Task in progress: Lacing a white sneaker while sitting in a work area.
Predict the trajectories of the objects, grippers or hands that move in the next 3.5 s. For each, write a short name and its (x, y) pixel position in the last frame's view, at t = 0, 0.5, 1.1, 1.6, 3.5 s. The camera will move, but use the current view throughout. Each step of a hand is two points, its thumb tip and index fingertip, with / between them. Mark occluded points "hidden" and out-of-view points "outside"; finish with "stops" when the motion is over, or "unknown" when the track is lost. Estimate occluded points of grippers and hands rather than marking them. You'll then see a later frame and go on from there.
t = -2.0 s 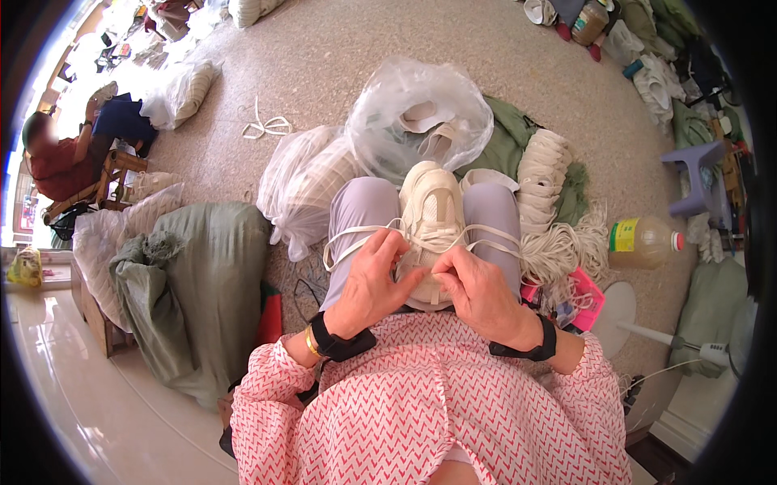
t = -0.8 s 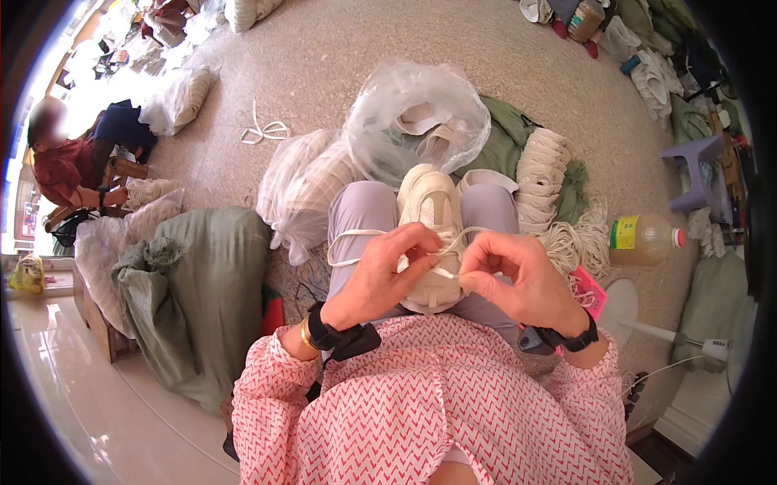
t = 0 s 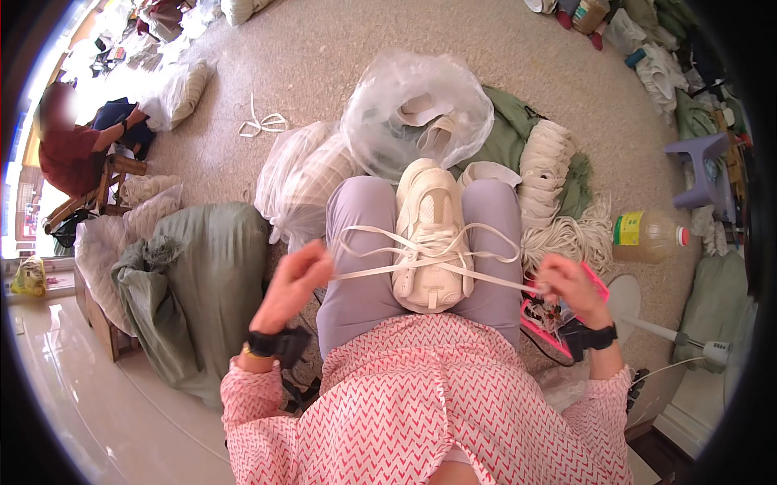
left hand: (330, 261)/(326, 275) (374, 242)/(359, 244) (386, 254)/(378, 251) (399, 254)/(383, 264) (387, 300)/(378, 297)
right hand: (542, 270)/(545, 279) (508, 264)/(507, 252) (468, 258)/(471, 252) (469, 268)/(475, 265) (474, 264)/(467, 266)

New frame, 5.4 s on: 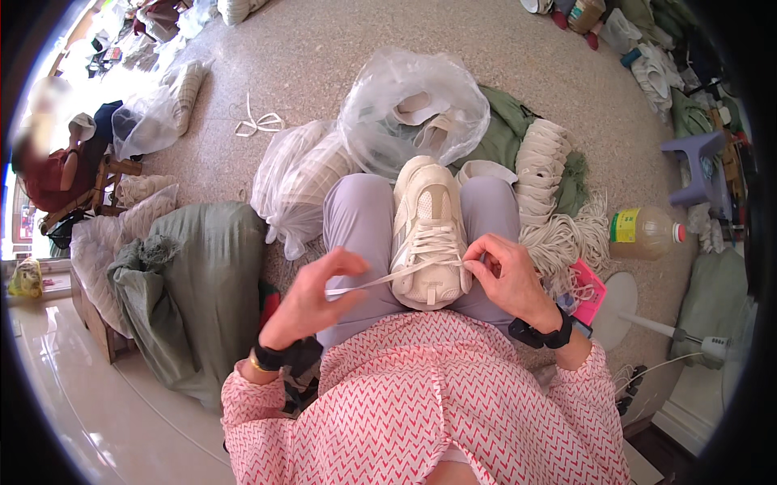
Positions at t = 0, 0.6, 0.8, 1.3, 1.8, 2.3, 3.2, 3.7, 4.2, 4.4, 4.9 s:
white shoelace: (431, 252) (432, 247) (432, 247) (431, 245) (436, 242) (446, 248) (436, 249) (429, 243) (421, 236) (424, 238) (421, 243)
left hand: (360, 293)/(357, 274) (413, 271)/(399, 258) (412, 271)/(401, 260) (386, 239)/(379, 238) (404, 241)/(413, 227) (436, 261)/(434, 255) (403, 267)/(400, 261) (386, 249)/(372, 245) (274, 205)/(263, 203) (276, 210)/(264, 212) (369, 246)/(371, 233)
right hand: (469, 265)/(473, 258) (465, 266)/(470, 260) (473, 267)/(475, 261) (469, 270)/(472, 262) (486, 272)/(483, 265) (482, 277)/(480, 269) (490, 276)/(491, 272) (488, 264)/(489, 259) (511, 249)/(506, 241) (505, 250)/(502, 240) (445, 273)/(450, 264)

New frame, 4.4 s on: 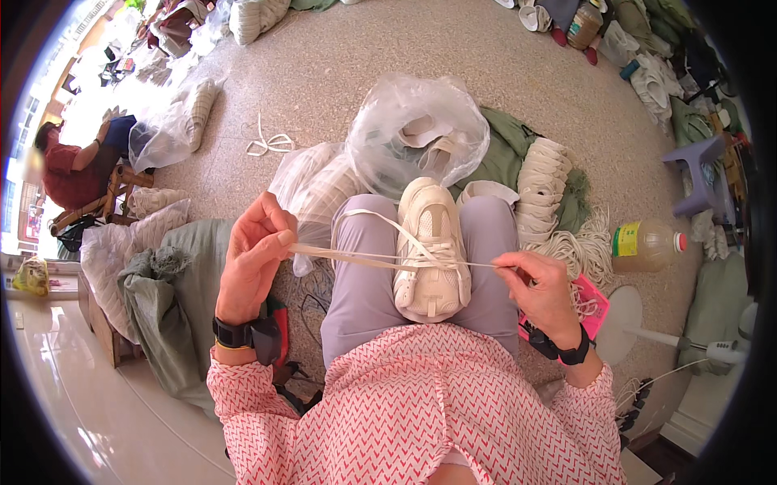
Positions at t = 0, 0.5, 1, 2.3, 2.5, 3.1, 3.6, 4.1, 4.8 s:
white shoelace: (424, 259) (422, 264) (427, 262) (433, 256) (434, 255) (436, 256) (437, 257) (428, 260) (439, 263)
left hand: (287, 232)/(276, 233) (374, 268)/(376, 255) (424, 290)/(419, 285) (428, 279)/(425, 272) (429, 276)/(427, 270) (428, 269)/(425, 266) (426, 270)/(419, 265) (339, 244)/(333, 248) (413, 264)/(409, 263)
right hand: (503, 270)/(500, 260) (445, 292)/(450, 284) (443, 296)/(447, 282) (451, 312)/(443, 306) (449, 309)/(442, 306) (452, 287)/(452, 279) (467, 276)/(469, 271) (467, 262)/(464, 268) (625, 251)/(620, 246)

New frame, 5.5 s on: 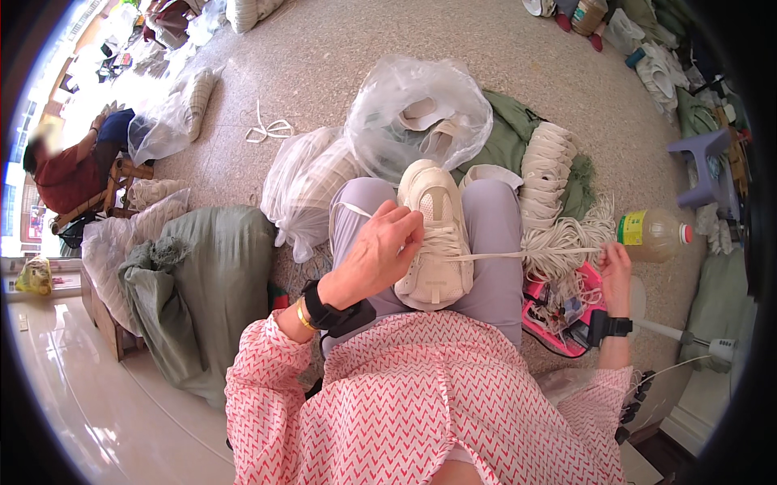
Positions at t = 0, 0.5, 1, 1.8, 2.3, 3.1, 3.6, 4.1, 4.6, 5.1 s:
left hand: (412, 242)/(413, 236) (394, 255)/(388, 248) (396, 268)/(387, 265) (428, 266)/(422, 264) (436, 275)/(428, 267) (425, 272)/(419, 261) (425, 271)/(420, 261) (426, 264)/(420, 257) (381, 253)/(378, 246) (215, 253)/(213, 251)
right hand: (611, 245)/(608, 241) (494, 242)/(486, 235) (440, 262)/(442, 265) (562, 226)/(559, 247) (449, 271)/(451, 265) (459, 260)/(464, 259) (459, 265)/(462, 261) (448, 262)/(455, 256) (459, 258)/(464, 253) (454, 262)/(459, 258)

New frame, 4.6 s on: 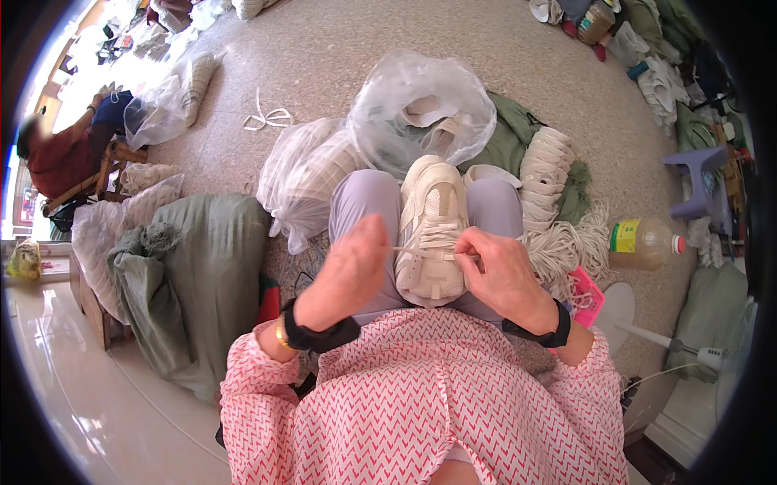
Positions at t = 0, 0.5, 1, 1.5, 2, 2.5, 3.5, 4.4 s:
left hand: (383, 247)/(381, 239) (208, 240)/(206, 238) (200, 252)/(195, 251) (404, 277)/(401, 258) (388, 258)/(385, 255) (406, 269)/(404, 265) (361, 261)/(357, 259) (186, 239)/(182, 241)
right hand: (462, 255)/(467, 250) (457, 259)/(462, 255) (467, 268)/(467, 252) (466, 271)/(473, 255) (488, 264)/(489, 258) (460, 285)/(478, 267) (514, 255)/(514, 249) (604, 256)/(602, 250)

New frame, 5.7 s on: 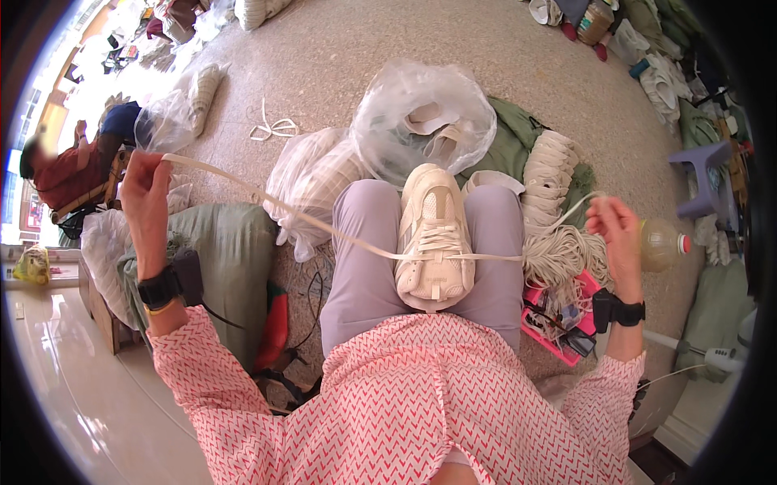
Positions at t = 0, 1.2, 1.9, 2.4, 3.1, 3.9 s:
left hand: (172, 164)/(174, 167) (389, 274)/(378, 270) (399, 256)/(385, 256) (404, 255)/(393, 256) (412, 256)/(399, 249) (409, 256)/(405, 253)
right hand: (600, 203)/(591, 202) (472, 253)/(470, 247) (472, 251)/(471, 249) (471, 251)/(473, 249) (472, 252)/(479, 245) (473, 266)/(472, 253)

